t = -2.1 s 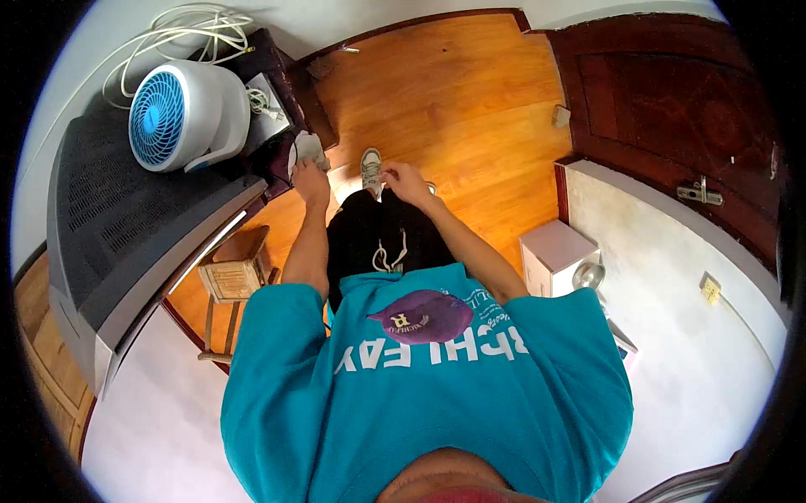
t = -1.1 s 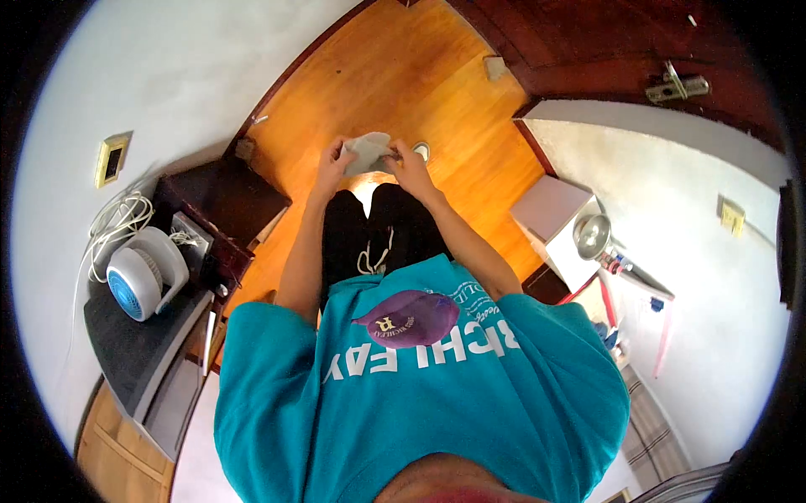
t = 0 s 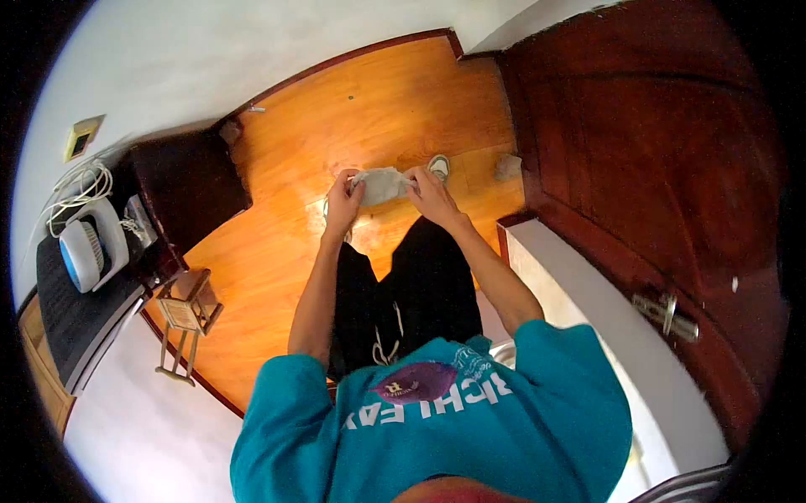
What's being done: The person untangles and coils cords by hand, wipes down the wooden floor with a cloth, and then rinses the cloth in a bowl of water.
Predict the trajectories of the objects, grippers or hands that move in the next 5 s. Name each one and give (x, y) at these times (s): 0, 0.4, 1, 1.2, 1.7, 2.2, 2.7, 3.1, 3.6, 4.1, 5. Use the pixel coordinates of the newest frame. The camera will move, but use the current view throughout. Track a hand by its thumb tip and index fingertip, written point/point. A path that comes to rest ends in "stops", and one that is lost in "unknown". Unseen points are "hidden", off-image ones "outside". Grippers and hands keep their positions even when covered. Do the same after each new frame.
light gray cloth: (382, 185) (412, 138) (415, 123) (414, 117) (412, 60) (425, 73) (429, 52) (433, 76) (428, 65) (406, 87) (382, 98)
left hand: (363, 183)/(362, 176) (397, 138)/(397, 131) (406, 138)/(405, 126) (415, 130)/(409, 117) (413, 70)/(409, 56) (427, 87)/(424, 74) (429, 63)/(427, 49) (434, 89)/(431, 76) (427, 75)/(427, 62) (404, 96)/(402, 83) (384, 108)/(377, 95)
right hand: (407, 187)/(411, 176) (429, 145)/(432, 136) (419, 135)/(416, 127) (422, 128)/(418, 116) (416, 68)/(414, 58) (430, 85)/(428, 74) (433, 62)/(432, 52) (437, 88)/(437, 77) (430, 77)/(431, 65) (408, 99)/(408, 84) (387, 108)/(382, 96)

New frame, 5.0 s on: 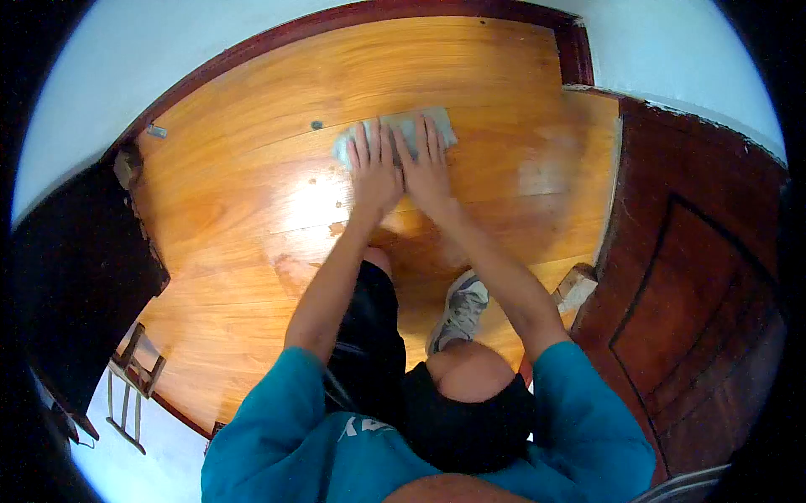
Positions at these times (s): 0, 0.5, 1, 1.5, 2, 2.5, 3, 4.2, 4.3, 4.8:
light gray cloth: (395, 136) (371, 115) (407, 152) (446, 185) (493, 106) (511, 90) (513, 124) (507, 111) (506, 80) (501, 168)
left hand: (397, 160)/(385, 127) (374, 133)/(365, 104) (413, 169)/(401, 138) (445, 205)/(445, 175) (494, 126)/(493, 94) (514, 112)/(512, 79) (511, 139)/(510, 111) (508, 130)/(508, 102) (508, 92)/(506, 64) (504, 187)/(501, 158)
right hand: (402, 161)/(398, 131) (384, 139)/(373, 115) (422, 177)/(412, 150) (463, 213)/(447, 189) (496, 133)/(494, 109) (523, 118)/(517, 93) (522, 150)/(520, 123) (518, 134)/(516, 108) (515, 99)/(512, 73) (512, 192)/(506, 168)

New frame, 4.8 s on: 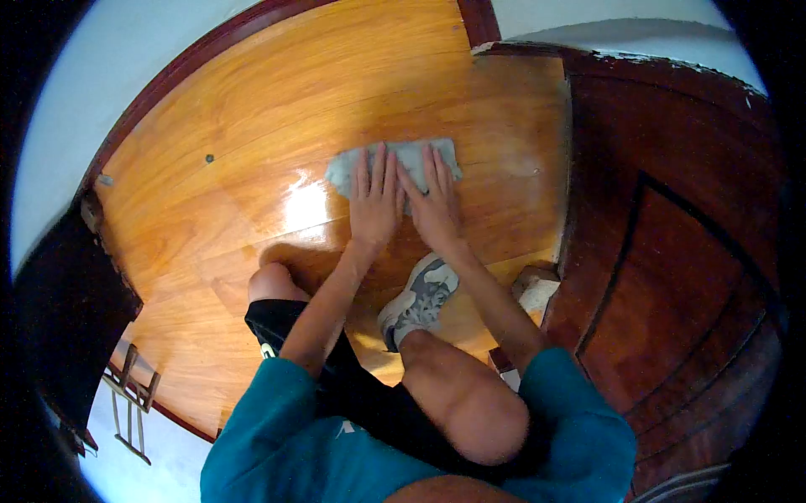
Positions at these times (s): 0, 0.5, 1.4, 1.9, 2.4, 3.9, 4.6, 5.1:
light gray cloth: (394, 167) (344, 57) (316, 46) (371, 153) (390, 17) (361, 145) (310, 197) (292, 191)
left hand: (402, 188)/(391, 156) (351, 72)/(339, 40) (322, 58)/(308, 27) (379, 167)/(363, 136) (403, 30)/outside (367, 160)/(354, 126) (317, 212)/(299, 181) (298, 206)/(276, 178)
right hand: (416, 192)/(398, 166) (359, 75)/(345, 51) (330, 58)/(313, 36) (395, 173)/(374, 147) (416, 32)/(397, 7) (380, 168)/(365, 141) (334, 212)/(315, 191) (315, 209)/(294, 189)

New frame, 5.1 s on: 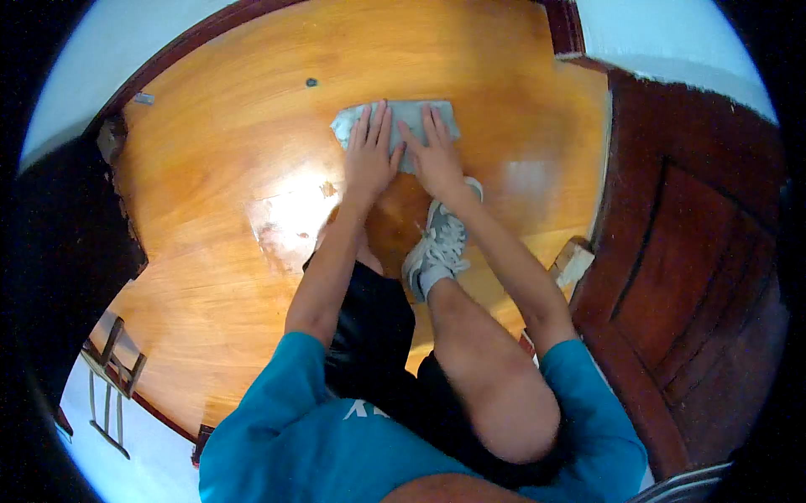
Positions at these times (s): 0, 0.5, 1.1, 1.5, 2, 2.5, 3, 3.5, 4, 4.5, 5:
light gray cloth: (397, 127) (336, 39) (338, 48) (352, 149) (329, 30) (342, 67) (382, 126) (396, 4) (412, 10) (313, 18) (317, 66)
left hand: (400, 142)/(388, 109) (342, 50)/(325, 21) (343, 61)/(328, 32) (354, 167)/(349, 133) (333, 41)/(322, 11) (346, 84)/(335, 51) (387, 149)/(378, 116) (403, 20)/outside (424, 27)/outside (312, 33)/(306, 9) (322, 83)/(313, 56)
right hand: (413, 150)/(400, 125) (356, 51)/(339, 34) (364, 65)/(341, 48) (377, 179)/(357, 157) (350, 43)/(331, 28) (363, 92)/(347, 71) (395, 154)/(386, 129) (408, 17)/outside (425, 24)/(425, 7) (317, 34)/(319, 14) (339, 90)/(326, 68)

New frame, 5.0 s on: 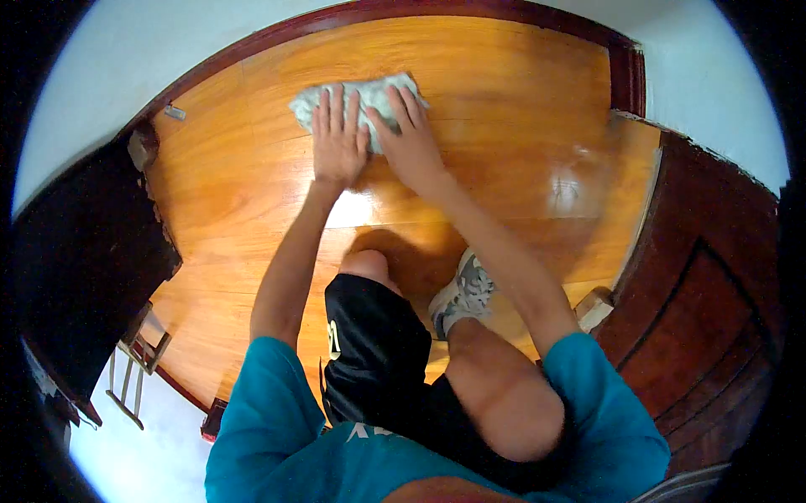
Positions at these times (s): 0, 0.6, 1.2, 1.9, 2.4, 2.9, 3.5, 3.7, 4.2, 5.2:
light gray cloth: (360, 106) (401, 115) (417, 93) (445, 114) (469, 40) (440, 168) (376, 201) (342, 206) (321, 188) (305, 157)
left hand: (366, 124)/(355, 92) (413, 131)/(402, 96) (429, 109)/(421, 74) (456, 130)/(451, 95) (482, 54)/(479, 24) (449, 188)/(442, 157) (383, 220)/(360, 189) (350, 222)/(327, 193) (327, 204)/(303, 173) (311, 173)/(287, 147)
right hand: (383, 135)/(370, 111) (424, 140)/(415, 113) (443, 121)/(433, 93) (468, 143)/(459, 110) (490, 60)/(480, 33) (459, 196)/(453, 172) (402, 230)/(386, 205) (377, 229)/(353, 209) (350, 213)/(325, 192) (329, 184)/(309, 160)

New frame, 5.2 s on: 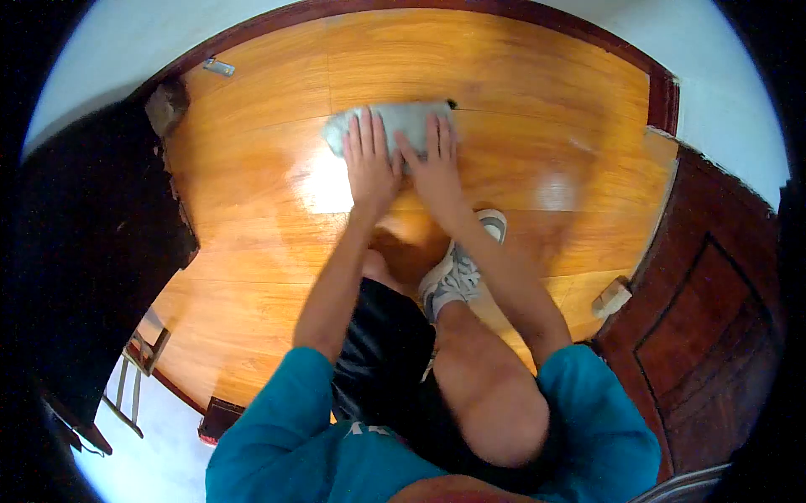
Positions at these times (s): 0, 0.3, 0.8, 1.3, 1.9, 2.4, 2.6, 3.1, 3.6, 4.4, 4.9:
light gray cloth: (392, 130) (406, 192) (418, 70) (425, 54) (417, 163) (387, 43) (387, 46) (413, 182) (407, 154) (409, 161) (405, 133)
left hand: (396, 148)/(375, 116) (414, 206)/(392, 177) (425, 81)/(407, 50) (432, 63)/(416, 31) (422, 177)/(404, 147) (394, 51)/(372, 22) (393, 56)/(373, 27) (420, 193)/(398, 168) (425, 156)/(402, 128) (427, 159)/(403, 129) (409, 146)/(388, 113)
right hand: (413, 162)/(398, 134) (426, 223)/(416, 197) (442, 94)/(428, 67) (449, 80)/(430, 56) (442, 193)/(427, 165) (410, 60)/(390, 41) (411, 64)/(391, 47) (435, 208)/(423, 184) (430, 207)/(409, 184) (474, 298)/(441, 260) (418, 160)/(423, 134)

